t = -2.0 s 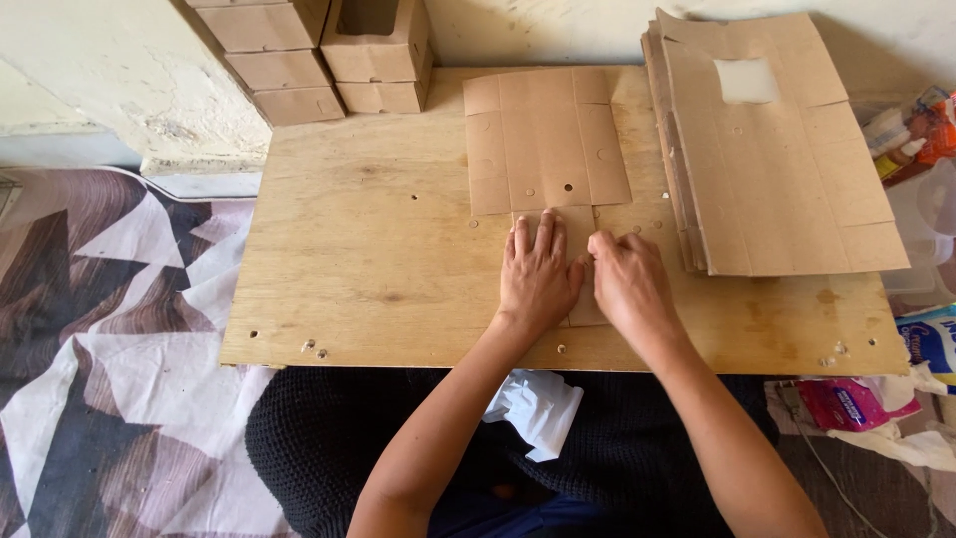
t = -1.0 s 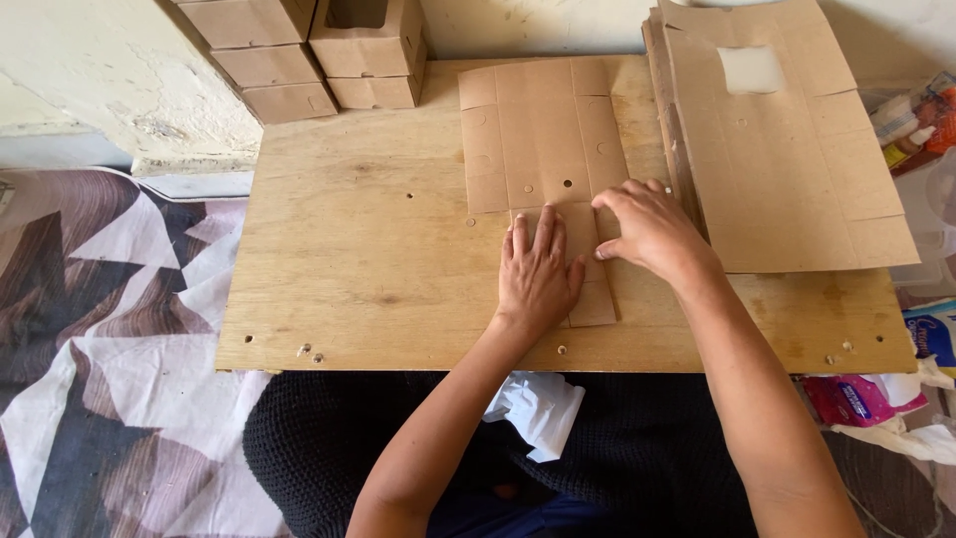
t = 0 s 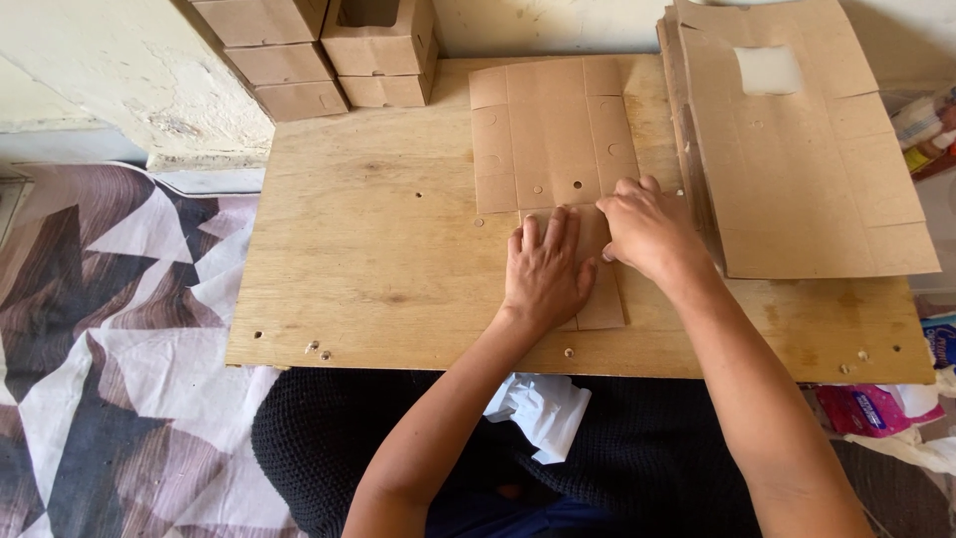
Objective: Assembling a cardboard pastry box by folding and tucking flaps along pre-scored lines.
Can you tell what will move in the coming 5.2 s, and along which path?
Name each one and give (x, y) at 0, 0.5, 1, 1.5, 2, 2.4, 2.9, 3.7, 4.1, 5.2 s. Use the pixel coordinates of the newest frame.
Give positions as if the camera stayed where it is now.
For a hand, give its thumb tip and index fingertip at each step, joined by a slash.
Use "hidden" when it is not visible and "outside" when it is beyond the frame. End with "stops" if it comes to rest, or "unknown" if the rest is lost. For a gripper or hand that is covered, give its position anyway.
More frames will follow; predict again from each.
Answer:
left hand: (591, 268)/(573, 214) (580, 255)/(576, 214) (539, 239)/(565, 209) (472, 194)/(468, 183) (473, 167)/(463, 164) (481, 173)/(460, 161) (478, 166)/(455, 159) (519, 201)/(539, 169) (538, 207)/(548, 195) (572, 205)/(550, 195)
right hand: (604, 262)/(608, 223) (604, 268)/(586, 239) (548, 256)/(563, 231) (546, 260)/(544, 212) (532, 259)/(538, 205) (531, 258)/(538, 206) (532, 259)/(537, 206) (531, 257)/(536, 202) (533, 257)/(538, 205) (588, 243)/(575, 177)

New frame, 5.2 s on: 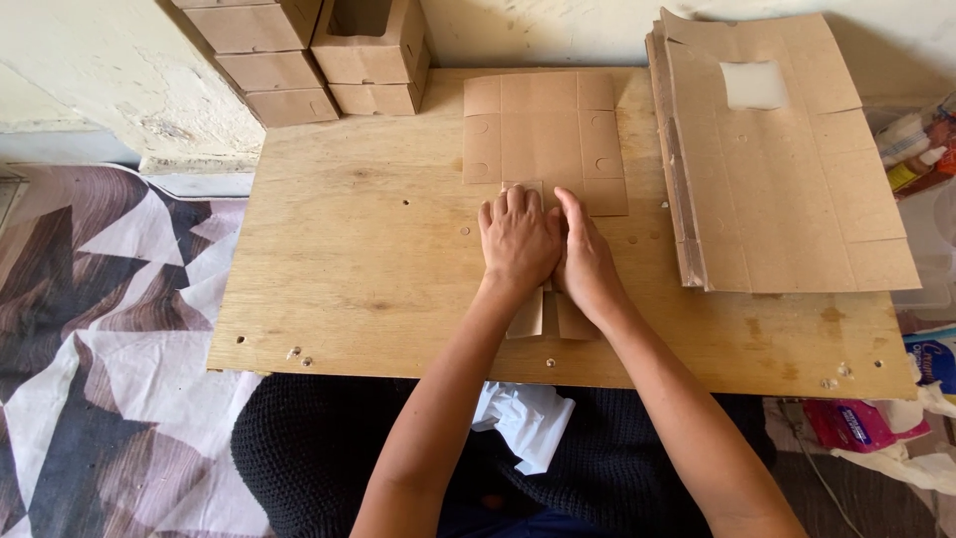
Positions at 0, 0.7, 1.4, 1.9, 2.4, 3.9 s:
left hand: (556, 214)/(535, 205) (559, 224)/(533, 197) (558, 226)/(532, 198) (559, 226)/(533, 198) (556, 224)/(549, 200) (529, 211)/(527, 167)
right hand: (571, 253)/(557, 187) (622, 181)/(627, 154) (635, 167)/(650, 144) (580, 187)/(569, 185) (564, 211)/(563, 206) (565, 212)/(548, 210)

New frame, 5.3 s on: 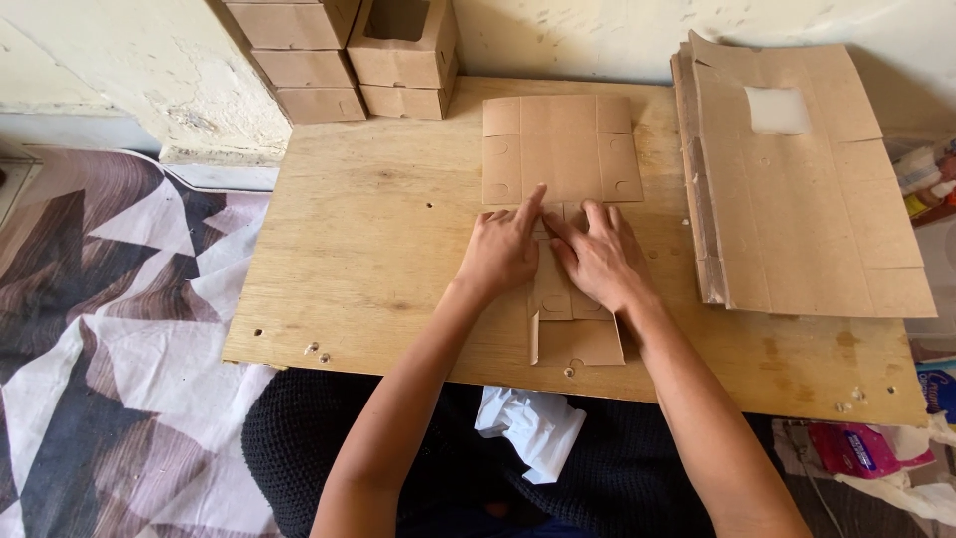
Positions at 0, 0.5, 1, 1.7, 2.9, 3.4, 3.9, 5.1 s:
left hand: (527, 243)/(540, 188) (465, 182)/(444, 172) (461, 181)/(460, 176) (484, 174)/(492, 161) (545, 176)/(543, 166) (537, 183)/(544, 155) (539, 189)/(540, 162) (544, 192)/(541, 153)
right hand: (551, 242)/(549, 223) (548, 247)/(544, 227) (548, 248)/(545, 226) (547, 247)/(540, 222) (548, 248)/(545, 227) (546, 251)/(548, 233) (546, 252)/(551, 238) (693, 189)/(682, 185)

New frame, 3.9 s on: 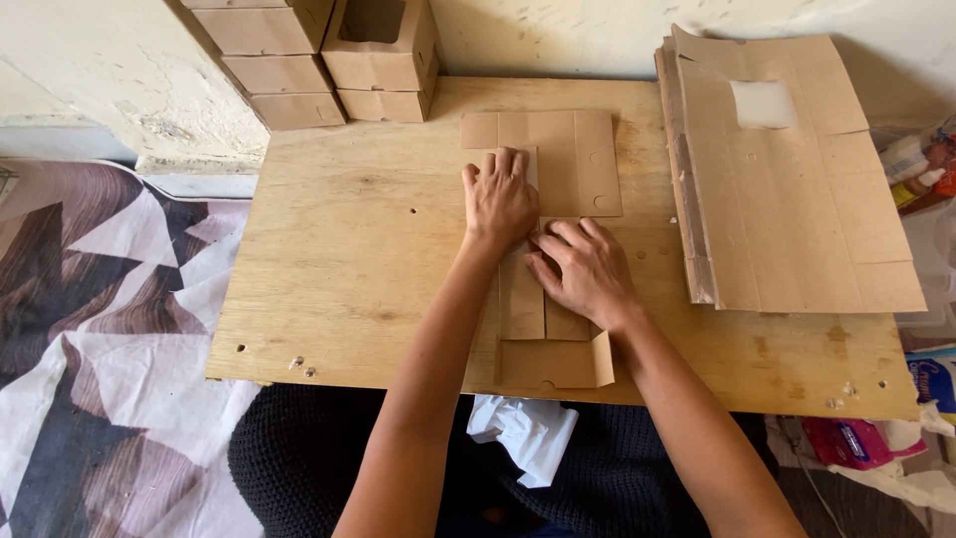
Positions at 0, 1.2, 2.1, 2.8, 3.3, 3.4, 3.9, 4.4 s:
left hand: (523, 191)/(523, 163) (528, 194)/(523, 154) (529, 195)/(524, 154) (537, 189)/(537, 143) (532, 191)/(542, 167) stops
right hand: (531, 256)/(536, 241) (677, 188)/(667, 183) (597, 164)/(605, 135) (530, 163)/(537, 162) (578, 184)/(562, 164) (573, 198)/(560, 178) (567, 193)/(557, 163) (570, 193)/(557, 171)

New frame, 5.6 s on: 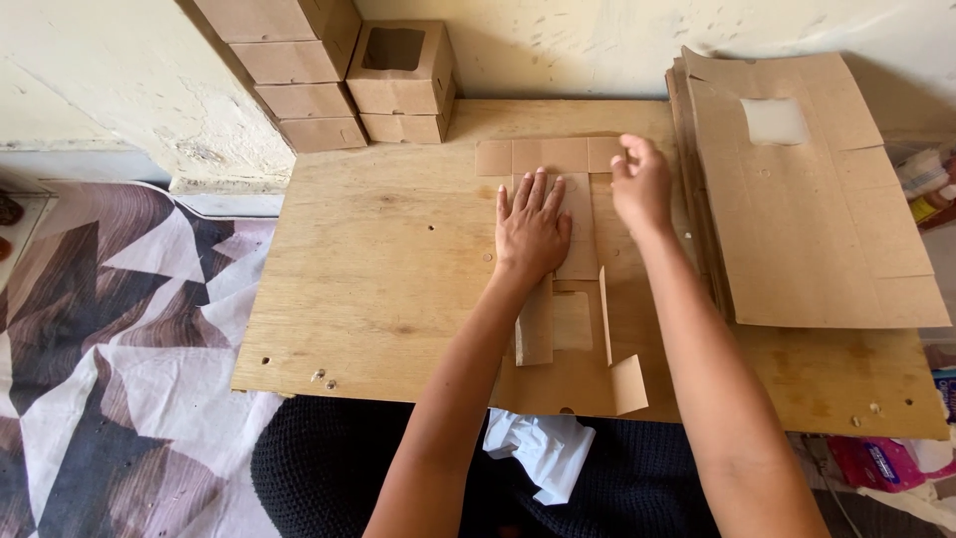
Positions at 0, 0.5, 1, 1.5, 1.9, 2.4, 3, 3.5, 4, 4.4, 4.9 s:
left hand: (569, 215)/(562, 181) (570, 218)/(564, 185) (570, 217)/(565, 184) (570, 219)/(565, 189) (569, 220)/(564, 187) (569, 217)/(562, 183) (557, 210)/(549, 151) (451, 128)/(446, 141) (463, 120)/(457, 138) (457, 120)/(454, 134) (464, 118)/(488, 129)
right hand: (615, 160)/(622, 135) (630, 147)/(644, 128) (593, 145)/(588, 136) (583, 176)/(573, 165) (585, 175)/(574, 162) (570, 184)/(569, 160) (551, 189)/(566, 160) stops

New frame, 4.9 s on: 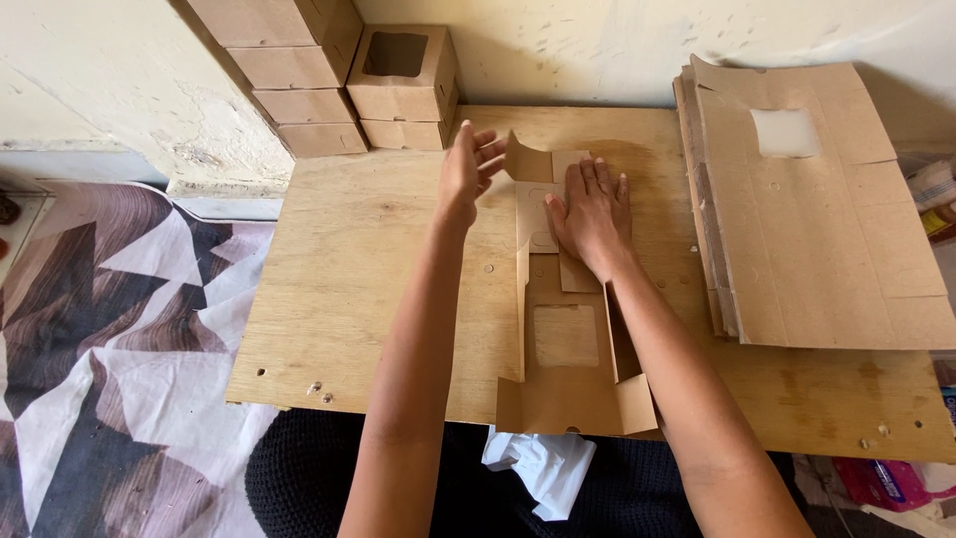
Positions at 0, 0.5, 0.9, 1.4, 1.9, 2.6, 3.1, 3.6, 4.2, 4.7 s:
left hand: (468, 123)/(493, 134) (532, 182)/(542, 161) (535, 195)/(548, 167) (532, 197)/(545, 171) (546, 198)/(548, 172) (544, 199)/(552, 178) (532, 197)/(541, 168) (527, 185)/(532, 182) (500, 195)/(493, 168) (510, 291)/(510, 255)
right hand: (549, 196)/(571, 168) (547, 197)/(569, 169) (547, 197)/(571, 169) (550, 197)/(564, 175) (543, 202)/(565, 171) (545, 202)/(557, 196) (544, 196)/(562, 164) (546, 198)/(559, 203) (597, 200)/(611, 170) (629, 197)/(607, 153)

